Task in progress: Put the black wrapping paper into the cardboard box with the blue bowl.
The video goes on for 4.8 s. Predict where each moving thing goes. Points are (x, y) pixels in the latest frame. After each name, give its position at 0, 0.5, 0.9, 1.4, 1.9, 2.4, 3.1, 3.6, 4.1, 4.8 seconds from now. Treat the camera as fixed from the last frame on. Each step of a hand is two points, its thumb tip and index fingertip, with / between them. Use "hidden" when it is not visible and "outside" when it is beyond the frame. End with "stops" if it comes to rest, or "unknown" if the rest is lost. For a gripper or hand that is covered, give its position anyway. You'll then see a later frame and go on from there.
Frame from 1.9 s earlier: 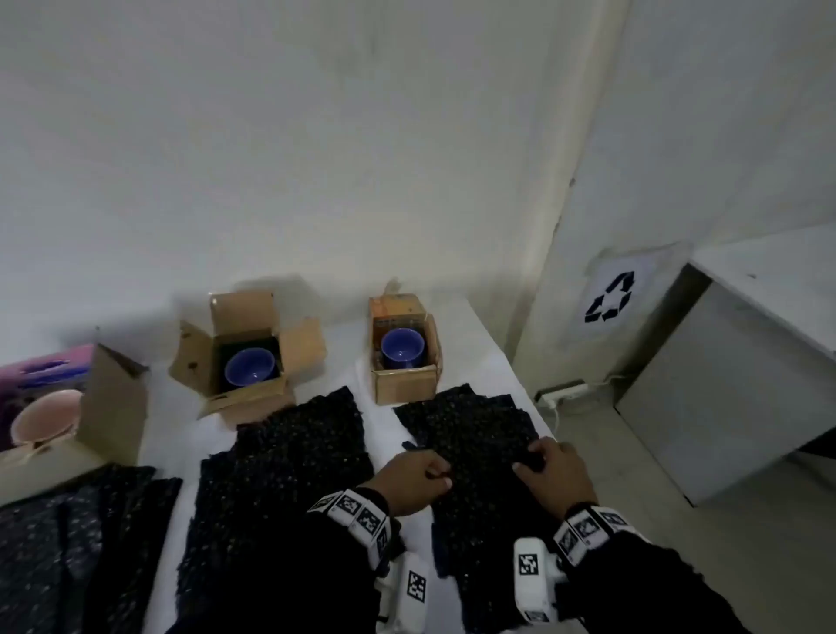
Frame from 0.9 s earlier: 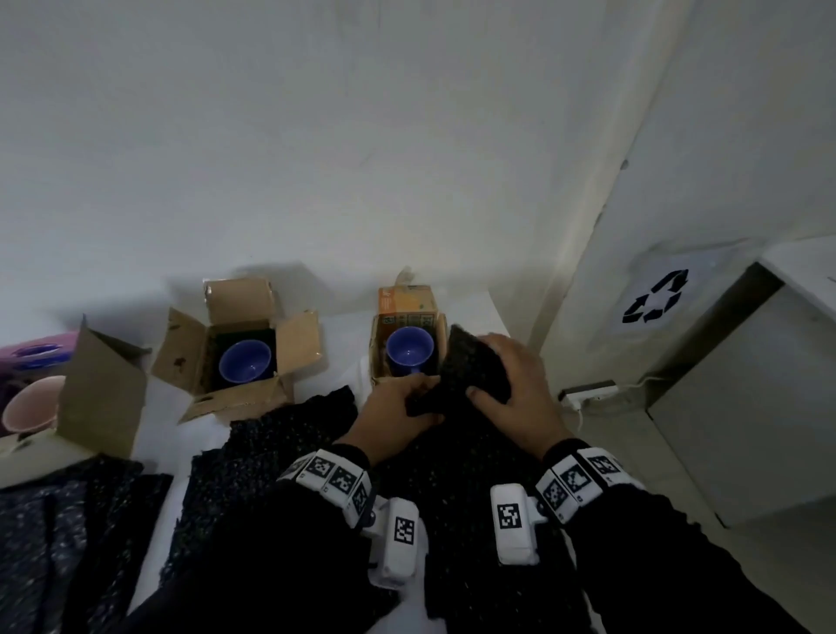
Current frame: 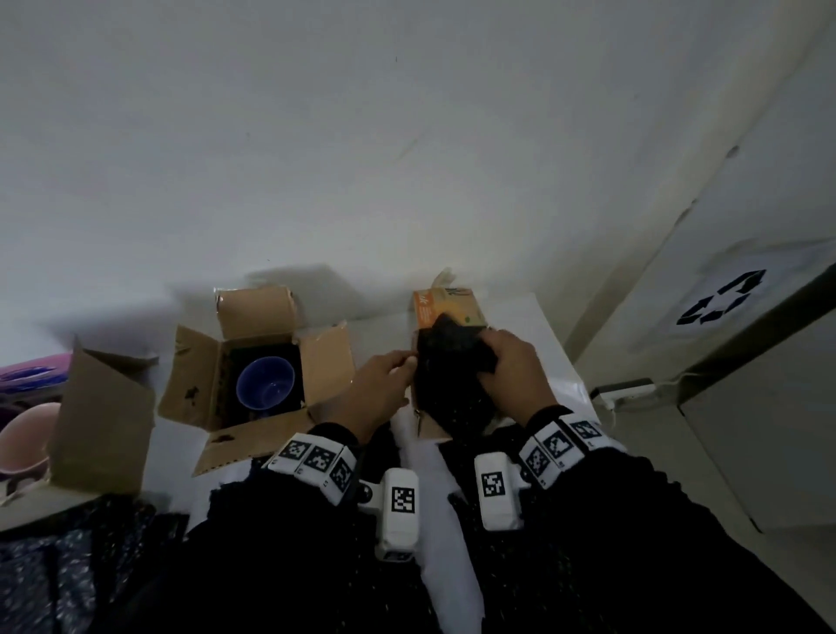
black wrapping paper sheet: (453, 374) (438, 400) (438, 398) (445, 399) (448, 400) hidden hidden hidden hidden hidden
black wrapping paper sheet: hidden hidden hidden (486, 463) (539, 505) (564, 466) (505, 453) (489, 375) (466, 333) (453, 338)
left hand: (410, 356)/(422, 357) (415, 377)/(423, 380) (429, 401)/(426, 379) (426, 397)/(426, 378) (529, 534)/(509, 505) (568, 530)/(535, 490) (476, 425)/(490, 432) (475, 370)/(480, 367) (452, 386)/(462, 343) (438, 395)/(452, 350)
right hand: (476, 365)/(469, 349) (446, 391)/(439, 377) (428, 378)/(445, 406) (445, 375)/(449, 390) (544, 517)/(566, 477) (602, 433)/(589, 425) (528, 454)/(518, 445) (492, 385)/(495, 369) (490, 343)/(484, 331) (474, 347)/(475, 356)

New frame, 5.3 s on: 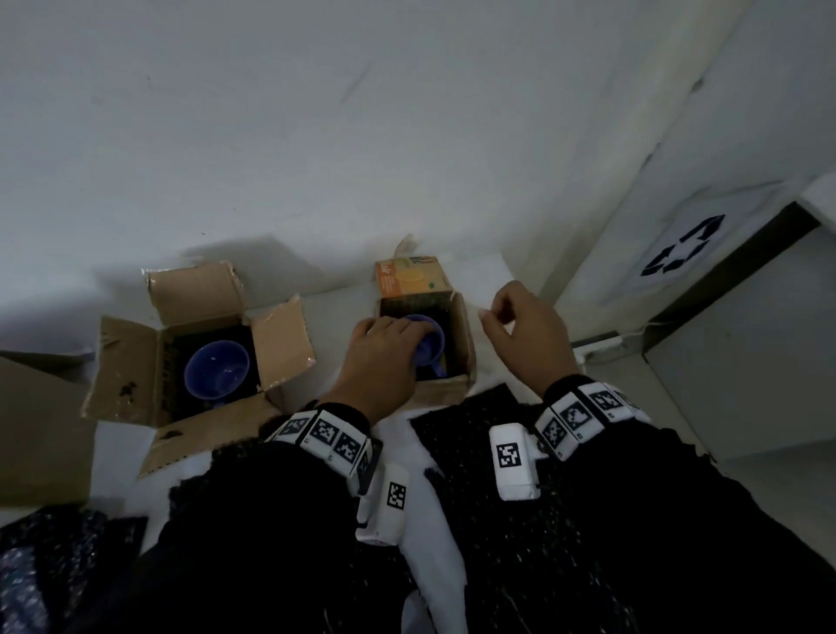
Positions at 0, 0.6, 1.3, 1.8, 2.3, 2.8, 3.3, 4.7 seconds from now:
black wrapping paper sheet: (481, 438) (515, 486) (521, 436) (551, 414) (519, 391) (497, 403) (480, 371) (396, 336)
left hand: (414, 359)/(428, 331) (524, 520)/(477, 477) (514, 443)/(495, 435) (517, 476)/(488, 428) (506, 380)/(506, 378) (502, 391)/(497, 373) (462, 344)/(460, 348) (388, 344)/(379, 313)
right hand: (484, 311)/(498, 316) (532, 486)/(534, 470) (563, 466)/(562, 444) (587, 413)/(603, 411) (543, 400)/(540, 385) (495, 381)/(505, 348) (465, 364)/(472, 330) (405, 337)/(404, 326)

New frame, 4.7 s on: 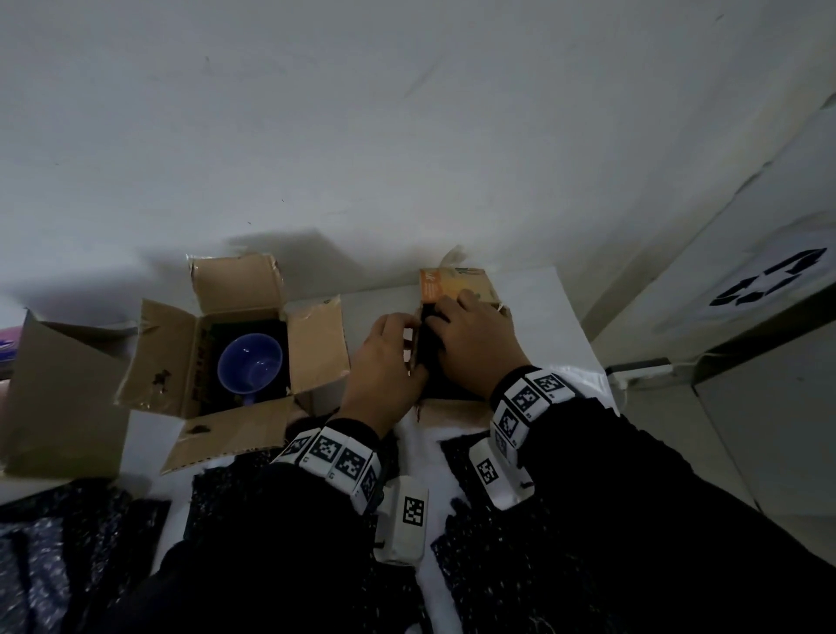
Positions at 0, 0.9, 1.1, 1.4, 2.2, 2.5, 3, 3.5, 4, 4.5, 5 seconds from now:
black wrapping paper sheet: (432, 348) (432, 348) (431, 349) (438, 358) (449, 332) (440, 344) (440, 344) (440, 344) hidden hidden hidden
black wrapping paper sheet: hidden hidden hidden hidden hidden (502, 478) (529, 517) (531, 536) (544, 484) (466, 390) (461, 397)
left hand: (424, 357)/(417, 323) (428, 357)/(415, 332) (426, 355)/(417, 332) (432, 360)/(427, 337) (429, 373)/(425, 341) (457, 392)/(438, 361) (518, 596)/(493, 521) (512, 497)/(505, 495) (535, 496)/(545, 467) (442, 429)/(440, 396) (460, 438)/(457, 400)
right hand: (443, 350)/(442, 338) (439, 355)/(442, 347) (435, 349)/(437, 340) (436, 346)/(435, 341) (489, 344)/(486, 347) (523, 342)/(530, 335) (551, 525)/(555, 516) (522, 575)/(537, 551) (552, 453)/(550, 451) (501, 395)/(482, 396) (461, 398)/(495, 415)

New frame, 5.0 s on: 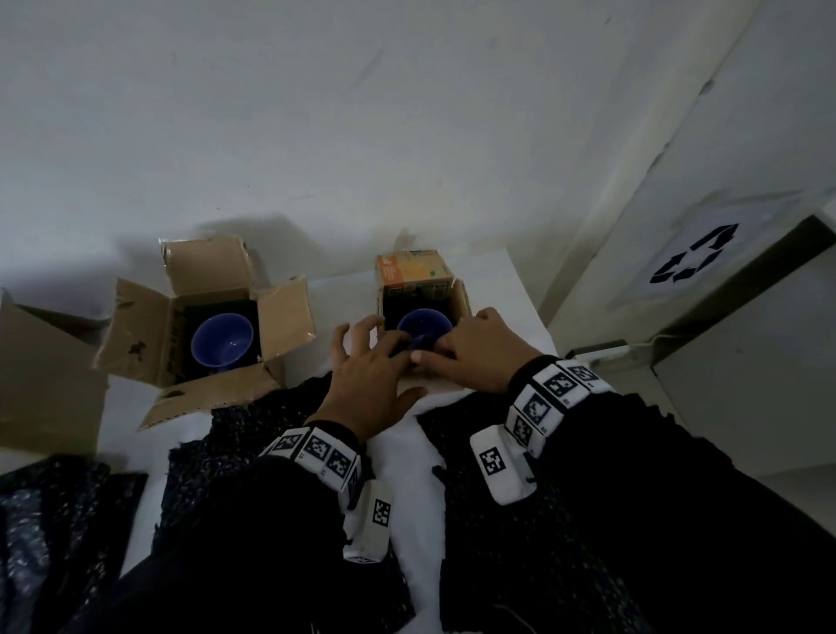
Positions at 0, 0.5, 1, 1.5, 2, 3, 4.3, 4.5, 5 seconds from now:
black wrapping paper sheet: (418, 356) (423, 359) (435, 361) (435, 361) hidden hidden hidden hidden hidden
black wrapping paper sheet: (494, 490) (494, 490) (500, 469) (526, 469) (523, 385) (446, 321) (421, 306) (420, 306) (424, 313)
left hand: (419, 394)/(416, 362) (428, 396)/(415, 360) (439, 402)/(425, 370) (499, 484)/(468, 437) (457, 414)/(460, 392) (401, 267)/(413, 256) (415, 334)/(395, 348) (430, 339)/(398, 356) (413, 359)/(394, 361)
right hand: (416, 352)/(449, 370) (419, 360)/(441, 382) (501, 466)/(533, 417) (526, 425)/(549, 425) (559, 359)/(568, 304) (505, 290)/(484, 267) (447, 348)/(464, 357) (443, 351)/(460, 356) (458, 346)/(458, 361)

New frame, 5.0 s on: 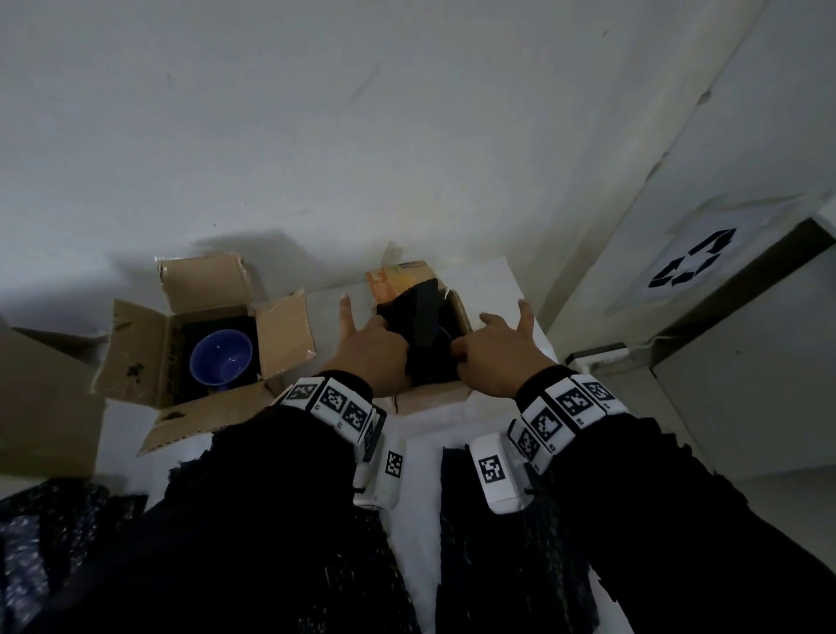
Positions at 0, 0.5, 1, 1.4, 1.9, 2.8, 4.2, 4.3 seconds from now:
black wrapping paper sheet: (425, 329) (417, 329) (424, 342) (429, 337) (430, 335) (424, 359) hidden hidden
black wrapping paper sheet: (512, 546) (512, 546) (512, 546) (512, 546) (512, 546) (480, 531) (426, 352) (423, 355)
left hand: (414, 373)/(395, 375) (410, 372)/(400, 352) (415, 375)/(418, 306) (420, 372)/(423, 324) (450, 363)/(419, 322) (491, 481)/(469, 426) (405, 348)/(397, 352) (393, 351)/(391, 354)
right hand: (460, 361)/(459, 375) (418, 320)/(436, 307) (445, 322)/(441, 298) (451, 361)/(441, 307) (456, 364)/(470, 378) (509, 490)/(515, 481) (410, 314)/(414, 317) (399, 321)/(417, 332)

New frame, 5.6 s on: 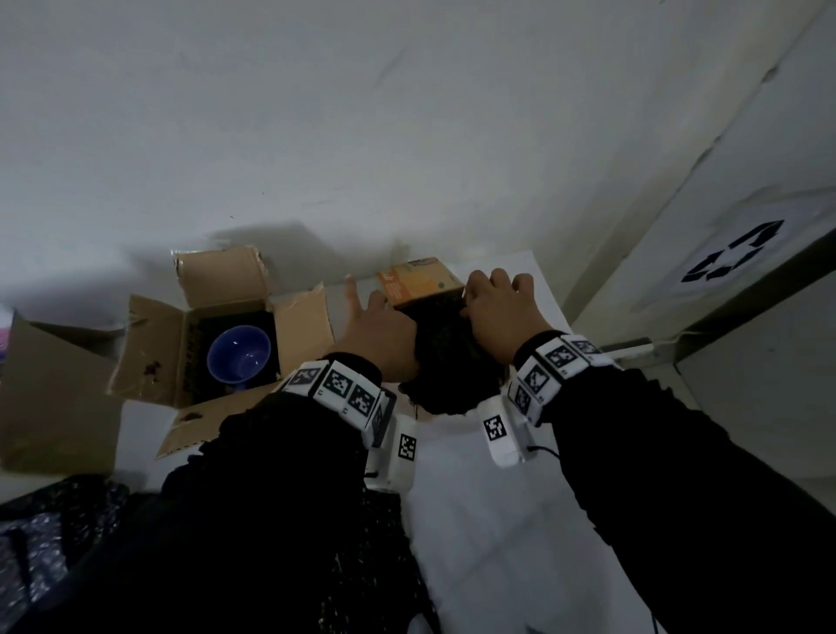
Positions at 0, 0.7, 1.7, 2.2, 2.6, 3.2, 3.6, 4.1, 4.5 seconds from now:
left hand: (411, 353)/(397, 353) (427, 382)/(411, 362) (437, 371)/(421, 336) (420, 353)/(414, 304) (411, 351)/(410, 340) (401, 346)/(394, 345) (427, 363)/(402, 365) (411, 372)/(399, 354) (440, 363)/(403, 355)
right hand: (471, 312)/(468, 314) (489, 365)/(488, 364) (449, 346)/(433, 313) (437, 348)/(431, 334) (441, 317)/(438, 312) (478, 342)/(461, 326) (478, 352)/(482, 341) (500, 350)/(485, 348) (477, 349)/(470, 338)

